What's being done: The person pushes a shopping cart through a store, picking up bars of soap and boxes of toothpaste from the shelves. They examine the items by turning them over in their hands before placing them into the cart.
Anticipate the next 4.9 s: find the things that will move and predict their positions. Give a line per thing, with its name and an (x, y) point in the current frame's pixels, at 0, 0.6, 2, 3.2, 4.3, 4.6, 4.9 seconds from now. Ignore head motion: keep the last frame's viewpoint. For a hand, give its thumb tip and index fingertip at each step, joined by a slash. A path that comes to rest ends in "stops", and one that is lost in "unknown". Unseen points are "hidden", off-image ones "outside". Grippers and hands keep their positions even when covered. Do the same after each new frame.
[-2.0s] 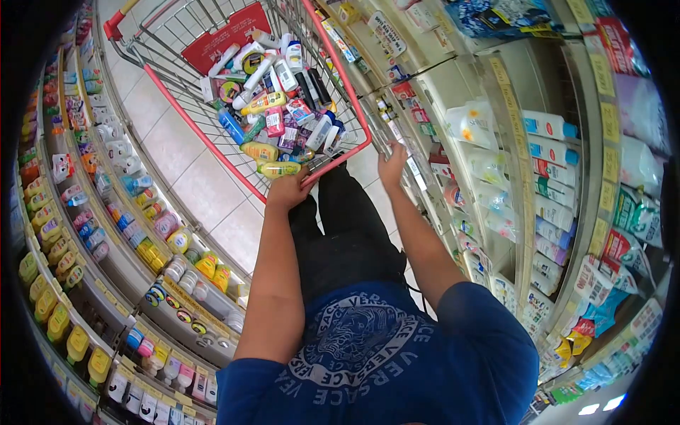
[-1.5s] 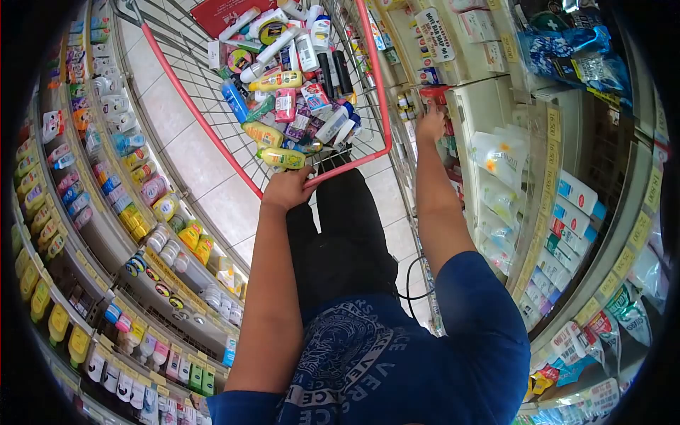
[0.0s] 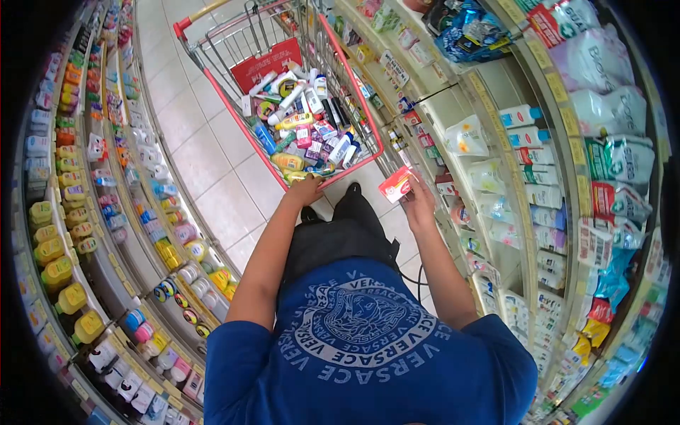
red-trimmed wire shopping cart: (285, 98) (287, 97) (279, 116) (282, 110) (285, 109) stops
red and white Lifebuoy soap box: (397, 185) (367, 221) (350, 275) (342, 275) (352, 258) (361, 256) (369, 254)
left hand: (323, 194)/(322, 181) (301, 216)/(299, 191) (300, 210)/(287, 197) (301, 216)/(290, 198) stops
right hand: (414, 177)/(412, 172) (390, 201)/(355, 190) (355, 254)/(333, 238) (362, 260)/(337, 239) (376, 238)/(357, 225) (386, 241)/(374, 226) (393, 239)/(384, 227)

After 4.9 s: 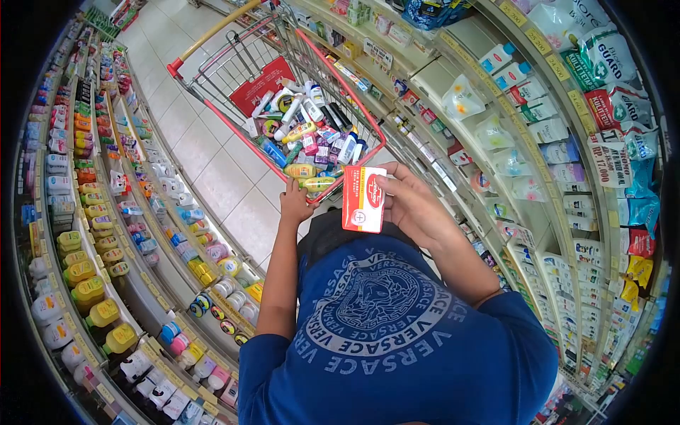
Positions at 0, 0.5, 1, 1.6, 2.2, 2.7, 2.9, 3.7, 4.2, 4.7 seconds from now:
red and white Lifebuoy soap box: (363, 199) (395, 215) (401, 198) (421, 186) (395, 151) (367, 138) (325, 132) (311, 83) (312, 19) (312, 19)
right hand: (381, 177)/(374, 171) (371, 195)/(368, 191) (373, 181)/(371, 185) (386, 164)/(371, 175) (383, 175)/(377, 152) (392, 144)/(382, 141) (380, 154)/(372, 156) (322, 124)/(326, 127) (335, 117)/(336, 109) (361, 136)/(363, 105)

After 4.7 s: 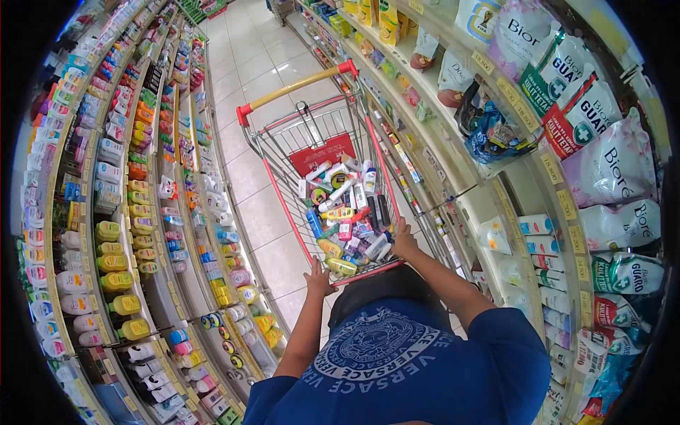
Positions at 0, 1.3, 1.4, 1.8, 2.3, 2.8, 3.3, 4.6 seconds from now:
red-trimmed wire shopping cart: (331, 186) (328, 173) (326, 170) (310, 151) (297, 131) (289, 106) (282, 79) (275, 43)
left hand: (338, 290)/(328, 270) (343, 276)/(332, 268) (340, 271)/(332, 265) (328, 244)/(324, 243) (316, 217)/(313, 215) (296, 186)/(293, 184) (282, 148)/(279, 147) (268, 86)/(265, 85)
right hand: (393, 246)/(404, 217) (392, 229)/(399, 195) (390, 223)/(396, 191) (376, 182)/(382, 171) (364, 161)/(371, 152) (347, 129)/(351, 123) (330, 100)/(335, 96) (306, 56)/(314, 51)

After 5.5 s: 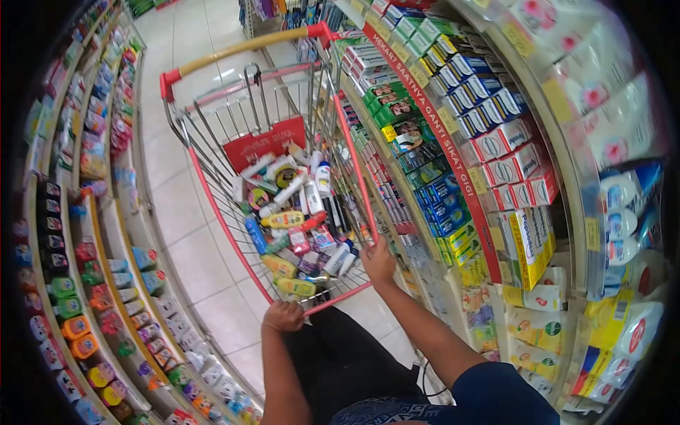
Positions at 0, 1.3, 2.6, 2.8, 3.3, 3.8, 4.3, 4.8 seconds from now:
red-trimmed wire shopping cart: (282, 181) (258, 133) (268, 118) (269, 123) (275, 129) (279, 131) (271, 124) (265, 122)
left hand: (302, 315)/(296, 314) (284, 244)/(277, 245) (268, 213)/(263, 212) stops
right hand: (367, 246)/(380, 237) (343, 176)/(357, 167) (339, 150)/(346, 144) (335, 172)/(350, 161) (327, 274)/(342, 272) (294, 304)/(304, 291) (319, 269)/(320, 267) (345, 103)/(354, 93)

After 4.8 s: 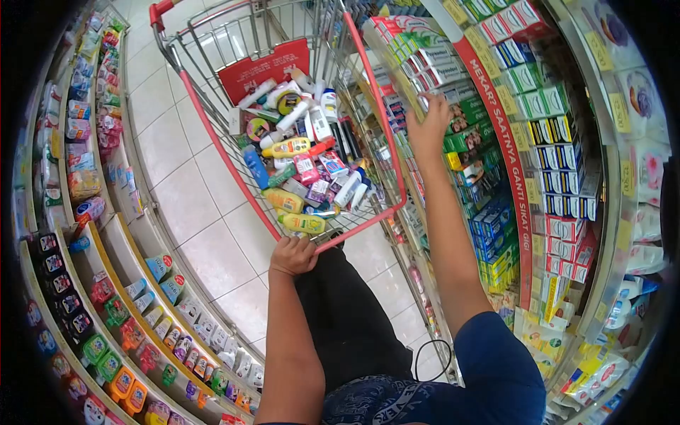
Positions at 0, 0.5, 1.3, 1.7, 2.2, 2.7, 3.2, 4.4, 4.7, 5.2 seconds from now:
red-trimmed wire shopping cart: (287, 119) (284, 102) (275, 77) (270, 60) (266, 47) (266, 46) (263, 52) (262, 48) stops
red and white Pepsodent toothpaste box: hidden hidden hidden hidden hidden hidden hidden (411, 48) (410, 41) (410, 31)
left hand: (312, 250)/(308, 251) (308, 245)/(303, 245) (299, 211)/(294, 210) (282, 185)/(276, 181) (271, 157)/(263, 155) (256, 101)/(252, 100) (253, 102)/(248, 100) (255, 96)/(249, 97) stops
right hand: (411, 112)/(424, 99) (382, 138)/(390, 137) (369, 108)/(373, 107) (352, 90)/(364, 83) (340, 71)/(357, 66) (382, 26)/(388, 31) (394, 40)/(395, 42) (397, 48)/(404, 45) (411, 41)/(412, 39) (412, 41)/(414, 31)

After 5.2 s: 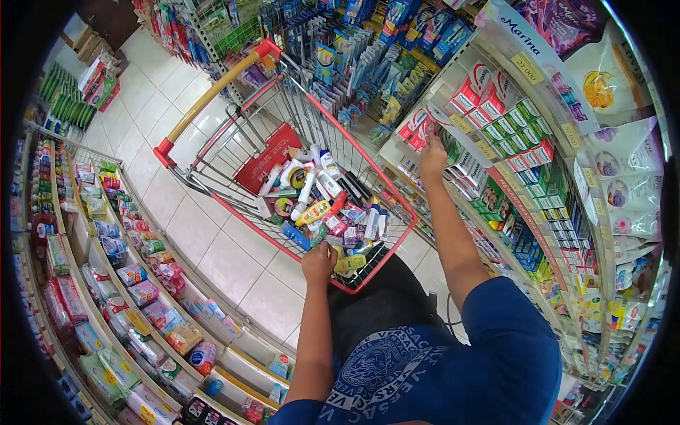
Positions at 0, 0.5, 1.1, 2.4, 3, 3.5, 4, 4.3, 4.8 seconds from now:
red and white Pepsodent toothpaste box: (424, 132) (411, 129) (381, 158) (376, 313) (451, 303) (440, 298) (411, 318) (393, 319) (362, 300)
left hand: (330, 248)/(326, 250) (332, 247)/(328, 247) (334, 246)/(328, 245) (341, 315)/(335, 285) (431, 335)/(399, 284) (405, 310)/(385, 272) (363, 324)/(356, 272) (344, 323)/(332, 261) (338, 324)/(342, 279)
right hand: (430, 143)/(427, 131) (414, 144)/(408, 131) (406, 184)/(398, 172) (423, 325)/(422, 300) (482, 302)/(485, 276) (479, 309)/(467, 286) (440, 333)/(451, 312) (429, 340)/(442, 321) (406, 328)/(409, 291)

